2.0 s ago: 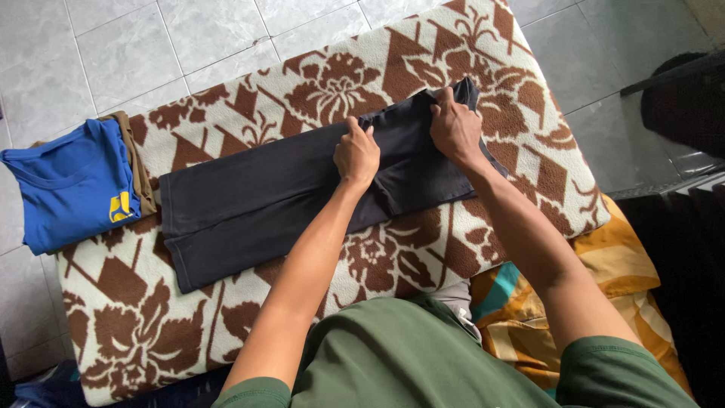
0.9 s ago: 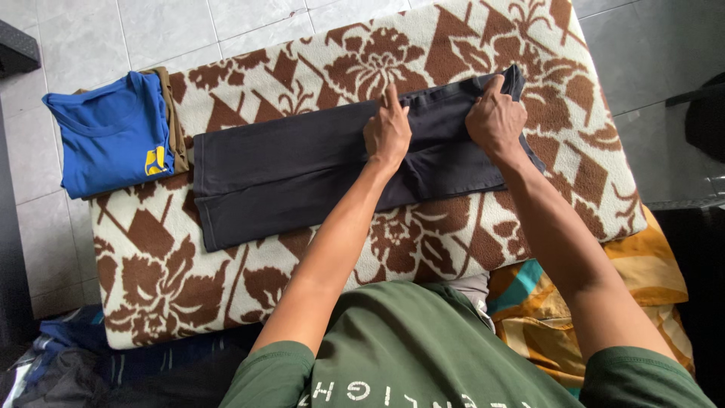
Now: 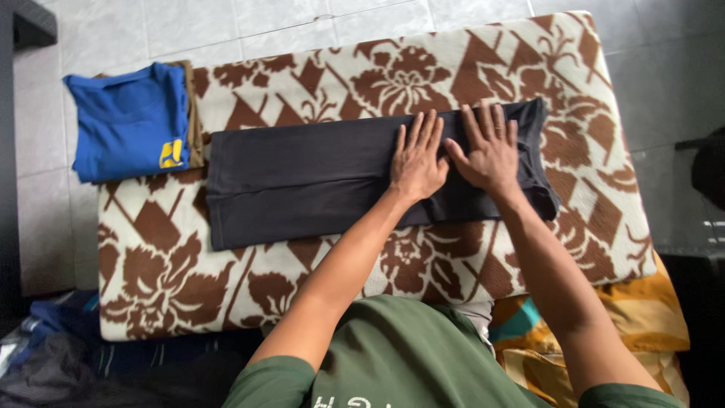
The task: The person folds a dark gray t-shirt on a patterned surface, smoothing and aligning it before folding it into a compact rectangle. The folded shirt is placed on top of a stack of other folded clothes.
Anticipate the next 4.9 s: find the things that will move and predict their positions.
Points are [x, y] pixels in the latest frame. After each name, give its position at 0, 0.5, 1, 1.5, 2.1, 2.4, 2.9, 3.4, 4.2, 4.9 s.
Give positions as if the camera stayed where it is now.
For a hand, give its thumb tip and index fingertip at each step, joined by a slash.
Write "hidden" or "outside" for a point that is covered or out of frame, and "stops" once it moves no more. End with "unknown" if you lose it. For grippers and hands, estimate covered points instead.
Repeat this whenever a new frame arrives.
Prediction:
dark gray t-shirt with teal print: [379, 172] [376, 173] [380, 174] [382, 172] [394, 176] [415, 174] [424, 167] [429, 166] stops
left hand: [444, 159]/[437, 116] [269, 163]/[262, 151] [235, 185]/[210, 179] [236, 186]/[213, 181] [246, 168]/[255, 148] [333, 187]/[314, 145] [331, 166]/[322, 141] [378, 190]/[360, 150] [404, 204]/[375, 150] [389, 179]/[368, 143]
right hand: [447, 143]/[466, 105] [407, 141]/[425, 102] [283, 209]/[285, 171] [283, 208]/[286, 169] [287, 171]/[293, 157] [342, 136]/[335, 138] [378, 147]/[370, 139] [405, 152]/[405, 131] [422, 159]/[425, 124] [427, 168]/[424, 142]

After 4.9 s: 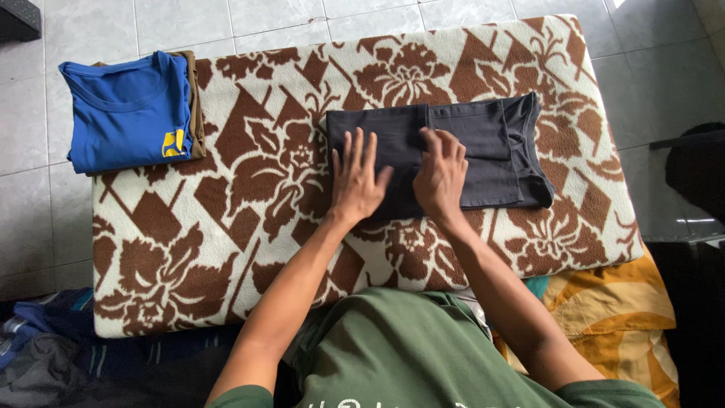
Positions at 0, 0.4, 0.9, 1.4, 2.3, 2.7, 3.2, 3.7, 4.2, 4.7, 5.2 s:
dark gray t-shirt with teal print: [431, 156] [432, 158] [432, 156] [437, 157] [431, 156] [440, 156] [483, 146] [508, 149] [500, 153] [501, 154] [494, 154]
left hand: [391, 168]/[370, 132] [363, 175]/[336, 143] [362, 143]/[361, 116] [371, 148]/[345, 107] [337, 172]/[320, 158] [356, 148]/[357, 139] [447, 156]/[440, 126] [474, 148]/[467, 117] [489, 178]/[479, 129] [500, 199]/[494, 144] [483, 157]/[470, 112]
right hand: [429, 156]/[427, 130] [381, 196]/[387, 161] [372, 157]/[380, 122] [392, 135]/[419, 101] [391, 170]/[414, 134] [355, 145]/[339, 118] [445, 120]/[444, 131] [541, 131]/[535, 121] [536, 139]/[554, 125] [531, 137]/[550, 105] [501, 136]/[526, 103]

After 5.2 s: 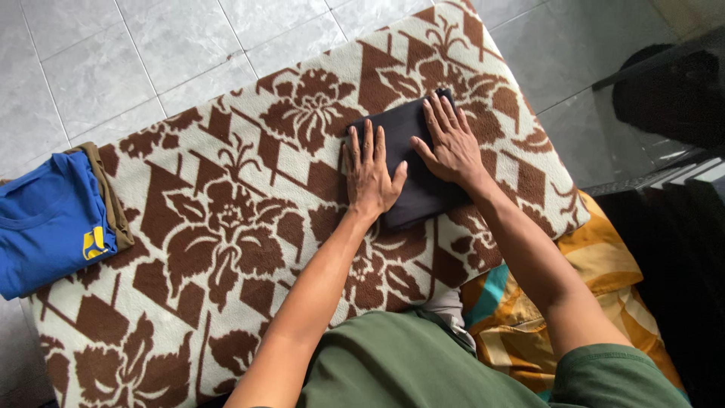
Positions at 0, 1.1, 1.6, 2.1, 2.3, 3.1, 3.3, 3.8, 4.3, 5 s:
dark gray t-shirt with teal print: [413, 159] [406, 160] [361, 182] [326, 207] [312, 215] [199, 294] [135, 299] [34, 245] [20, 242] [42, 230]
left hand: [404, 165]/[377, 125] [390, 160]/[377, 156] [405, 236]/[392, 187] [264, 262]/[288, 238] [275, 274]/[289, 248] [173, 310]/[177, 285] [115, 318]/[118, 291] [21, 252]/[22, 246] [18, 245]/[10, 258] [12, 255]/[13, 264]
right hand: [414, 140]/[430, 100] [422, 141]/[444, 135] [412, 156]/[368, 154] [355, 181]/[328, 173] [342, 187]/[320, 179] [255, 244]/[245, 235] [201, 246]/[192, 228] [88, 211]/[90, 191] [78, 201]/[56, 168] [31, 211]/[2, 191]

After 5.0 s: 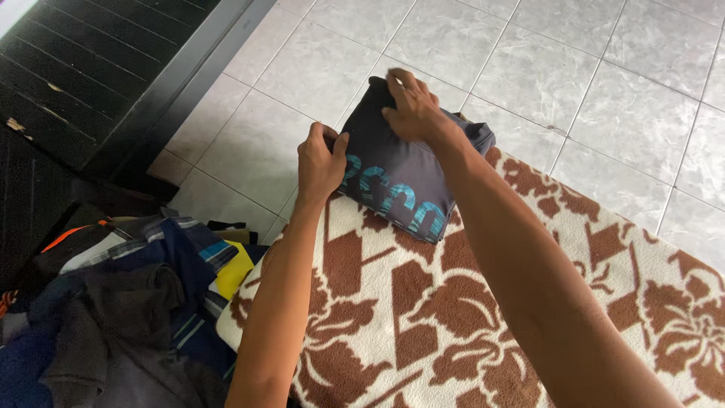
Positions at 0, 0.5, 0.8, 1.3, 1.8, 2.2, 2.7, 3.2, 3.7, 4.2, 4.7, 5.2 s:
dark gray t-shirt with teal print: [406, 164] [437, 169] stops
plain gray shirt: [122, 346] [122, 346] [122, 346] [122, 346] outside [266, 396] [283, 369] [359, 294] [493, 329] [486, 320] [495, 304] [572, 381]
left hand: [345, 134]/[335, 138] [286, 256]/[275, 245] outside outside outside outside outside outside outside outside [477, 344]/[462, 323] outside
right hand: [385, 114]/[388, 77] [352, 250]/[350, 227] outside/[288, 402] outside outside outside outside outside outside [560, 356]/[632, 323] outside outside

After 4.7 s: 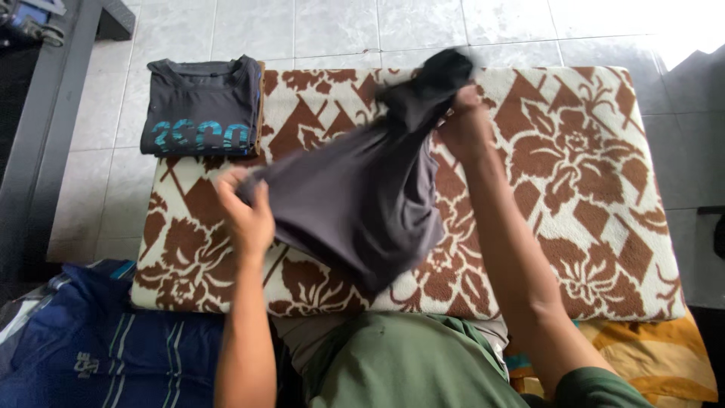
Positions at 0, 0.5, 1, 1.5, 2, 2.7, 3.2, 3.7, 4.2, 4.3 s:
plain gray shirt: [362, 193] [459, 206] [441, 228] [448, 227] [496, 218] [528, 246] [527, 260] [431, 243] [446, 252] [456, 262]
left hand: [262, 185]/[245, 177] [348, 278]/[351, 266] [352, 225]/[324, 233] [330, 195]/[308, 222] [444, 207]/[426, 226] [459, 252]/[470, 220] [458, 199]/[453, 194] [367, 221]/[378, 198] [400, 220]/[400, 193] [406, 235]/[401, 202]
right hand: [454, 95]/[447, 81] [600, 188]/[563, 169] [496, 195]/[520, 176] [516, 186]/[522, 188] [427, 240]/[448, 204] [583, 267]/[569, 245] [494, 256]/[505, 226] [458, 202]/[448, 186] [475, 238]/[464, 228] [502, 222]/[481, 197]

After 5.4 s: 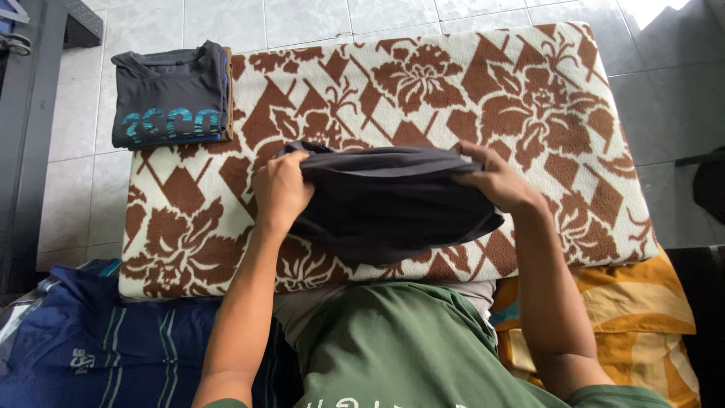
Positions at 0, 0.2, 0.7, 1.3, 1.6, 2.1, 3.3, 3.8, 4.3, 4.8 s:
plain gray shirt: [387, 198] [399, 201] [407, 205] [404, 201] [394, 193] [403, 190] [398, 195] [399, 198] stops
left hand: [302, 183]/[306, 161] [317, 163]/[328, 152] [358, 169]/[372, 156] [358, 174]/[362, 162] [353, 138]/[323, 117] [399, 163]/[394, 165] [340, 170]/[350, 172] [343, 174]/[358, 175] [347, 170]/[337, 171] [354, 171]/[357, 182]
right hand: [452, 179]/[445, 171] [466, 200]/[454, 166] [436, 175]/[440, 178] [440, 137]/[423, 145] [433, 142]/[428, 140] [472, 142]/[478, 117] [388, 215]/[380, 202] [393, 188]/[384, 175] [392, 176]/[421, 170] [396, 185]/[392, 176]

